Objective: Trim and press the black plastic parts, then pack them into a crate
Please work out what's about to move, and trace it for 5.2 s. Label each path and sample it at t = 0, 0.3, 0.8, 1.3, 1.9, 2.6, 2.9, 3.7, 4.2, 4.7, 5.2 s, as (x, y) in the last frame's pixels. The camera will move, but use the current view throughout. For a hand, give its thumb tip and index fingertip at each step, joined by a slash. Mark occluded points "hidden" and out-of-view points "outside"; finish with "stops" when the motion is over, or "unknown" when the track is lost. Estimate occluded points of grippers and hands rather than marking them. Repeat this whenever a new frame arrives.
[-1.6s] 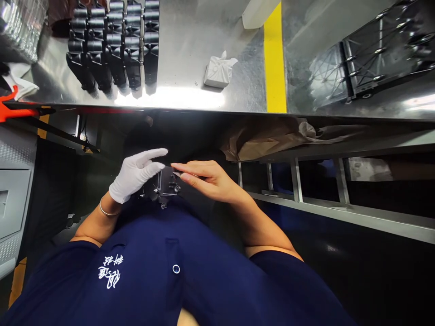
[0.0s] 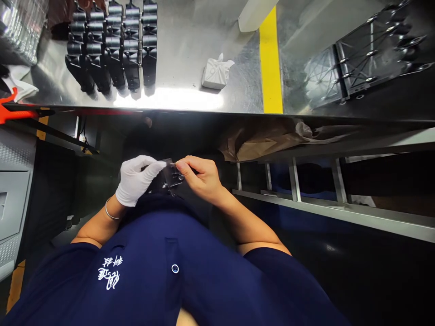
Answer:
slim trimming knife: (174, 165) (176, 171) (179, 173) (177, 173) (190, 181) (183, 171) (183, 171) (185, 168) (183, 169) (181, 161) (182, 162)
left hand: (163, 163)/(159, 168) (163, 162)/(157, 168) (165, 160)/(156, 168) (165, 160)/(155, 169) (166, 163)/(156, 171) (164, 152)/(154, 167) (165, 153)/(154, 168) (164, 150)/(153, 169) (163, 151)/(152, 168) (160, 146)/(159, 163) (159, 147)/(160, 162)
right hand: (177, 164)/(176, 174) (178, 169)/(179, 180) (184, 169)/(181, 181) (182, 172)/(180, 182) (188, 191)/(186, 190) (174, 183)/(184, 178) (173, 185)/(184, 176) (175, 179)/(184, 173) (176, 177)/(188, 178) (185, 163)/(179, 166) (183, 163)/(180, 166)

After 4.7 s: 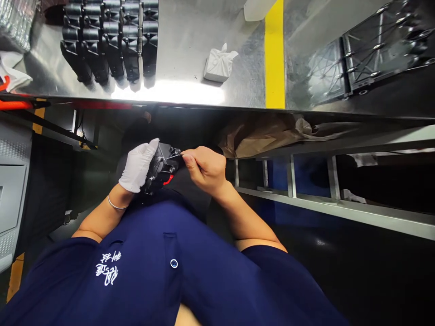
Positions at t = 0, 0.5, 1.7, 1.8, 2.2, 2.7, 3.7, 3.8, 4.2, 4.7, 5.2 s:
black plastic housing: (161, 166) (162, 166) (162, 166) (162, 166) (166, 167) (164, 164) (168, 32) (165, 27) stops
black plastic housing: (379, 47) (379, 47) (379, 47) (379, 47) (379, 47) (379, 47) (379, 47) (379, 47) (379, 38) (250, 94) (176, 127)
slim trimming knife: (181, 155) (182, 156) (180, 163) (179, 163) (186, 172) (182, 176) hidden hidden hidden hidden (254, 70)
left hand: (160, 139)/(158, 157) (159, 140)/(159, 156) (161, 140)/(152, 159) (161, 141)/(152, 158) (165, 144)/(155, 159) (159, 142)/(152, 154) (153, 130)/(154, 134) (152, 130)/(153, 133) (166, 136)/(163, 137) (201, 130)/(194, 125) (174, 109)/(192, 118)
right hand: (186, 157)/(179, 160) (184, 157)/(180, 160) (181, 165)/(184, 177) (180, 166)/(185, 178) (191, 180)/(188, 189) (168, 187)/(185, 181) (161, 39)/(173, 20) (158, 38)/(169, 19) outside unknown

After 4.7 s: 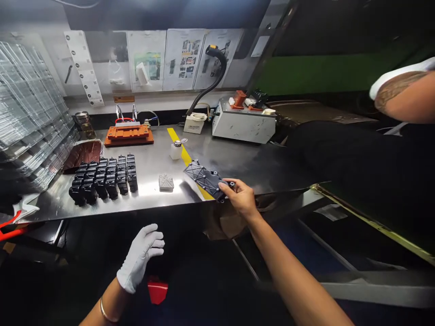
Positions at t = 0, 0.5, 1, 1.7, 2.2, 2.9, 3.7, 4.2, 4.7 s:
black plastic housing: (196, 191) (153, 220) (156, 227) (158, 226) (156, 230) (154, 226) (143, 218) (155, 226) (158, 226)
slim trimming knife: hidden (180, 189) hidden hidden hidden hidden hidden (158, 200) (157, 203)
white cloth-wrapped block: (166, 183) (166, 181) (172, 185) (154, 195) (150, 198) (151, 196) (175, 182) stops
left hand: (159, 231)/(157, 225) (141, 215)/(154, 220) (132, 217)/(150, 223) (135, 215)/(151, 215) (134, 216)/(148, 216) (133, 216)/(147, 216) (126, 214)/(136, 211) (142, 230)/(138, 214) (142, 230)/(141, 214)

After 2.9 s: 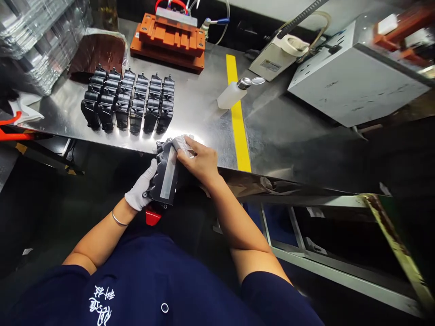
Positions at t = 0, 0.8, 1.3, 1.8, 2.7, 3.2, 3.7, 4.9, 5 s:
black plastic housing: (165, 173) (162, 170) (169, 181) (165, 182) (166, 182) (167, 182) (166, 181) stops
slim trimming knife: hidden hidden (192, 153) (189, 157) (191, 159) (191, 157) (191, 167) stops
white cloth-wrapped block: (183, 146) (222, 138) stops
left hand: (157, 163)/(174, 167) (152, 159)/(164, 160) (167, 181)/(163, 163) (167, 181)/(168, 164) (166, 181)/(166, 164) (167, 181)/(167, 164) (166, 179)/(165, 163) stops

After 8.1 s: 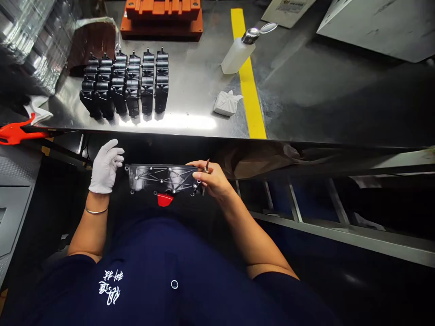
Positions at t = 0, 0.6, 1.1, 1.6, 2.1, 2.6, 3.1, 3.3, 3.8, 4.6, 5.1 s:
black plastic housing: (163, 178) (138, 163) (140, 173) (143, 169) (130, 153) (118, 152) (103, 151) (117, 154) (141, 163) (159, 177) (151, 190)
slim trimming knife: (206, 170) (181, 171) (159, 173) (185, 171) (172, 163) (162, 170) (173, 168) (165, 170) (180, 161) (177, 164) (186, 166)
left hand: (129, 158)/(128, 147) (148, 167)/(145, 157) (135, 169)/(139, 158) (152, 174)/(148, 164) (149, 154)/(128, 139) unknown
right hand: (189, 175)/(185, 168) (181, 163)/(175, 161) (158, 178)/(155, 175) (172, 171)/(173, 158) (169, 168)/(168, 163) (161, 172)/(158, 171) (172, 171)/(168, 170) (167, 175)/(162, 172) (178, 165)/(173, 162) (175, 165)/(173, 164) (184, 168)/(181, 166)

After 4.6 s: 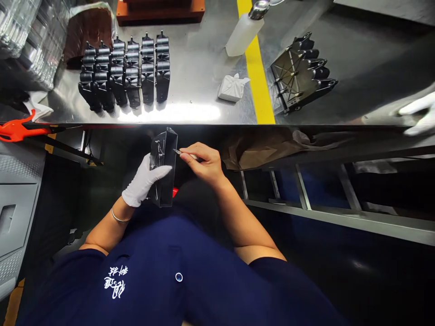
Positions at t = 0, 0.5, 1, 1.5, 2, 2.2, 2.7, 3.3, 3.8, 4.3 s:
black plastic housing: (164, 168) (157, 180) (153, 192) (162, 183) (165, 184) (167, 165) (169, 170) (171, 173) stops
slim trimming knife: (183, 154) (192, 155) (191, 163) (185, 147) (185, 152) (197, 146) (195, 166) stops
left hand: (172, 166)/(168, 158) (162, 177)/(167, 171) (158, 186)/(167, 189) (167, 178)/(169, 174) (172, 177)/(172, 173) (171, 177)/(160, 158) (169, 184)/(153, 156) (172, 191)/(160, 160) (168, 181)/(155, 162) (164, 183)/(157, 167)
right hand: (181, 154)/(178, 153) (190, 157)/(186, 155) (189, 165)/(185, 163) (187, 148)/(182, 152) (187, 154)/(182, 158) (197, 152)/(191, 154) (183, 174)/(199, 169) (185, 183)/(203, 176) (184, 175)/(201, 173) (196, 168)/(197, 173)

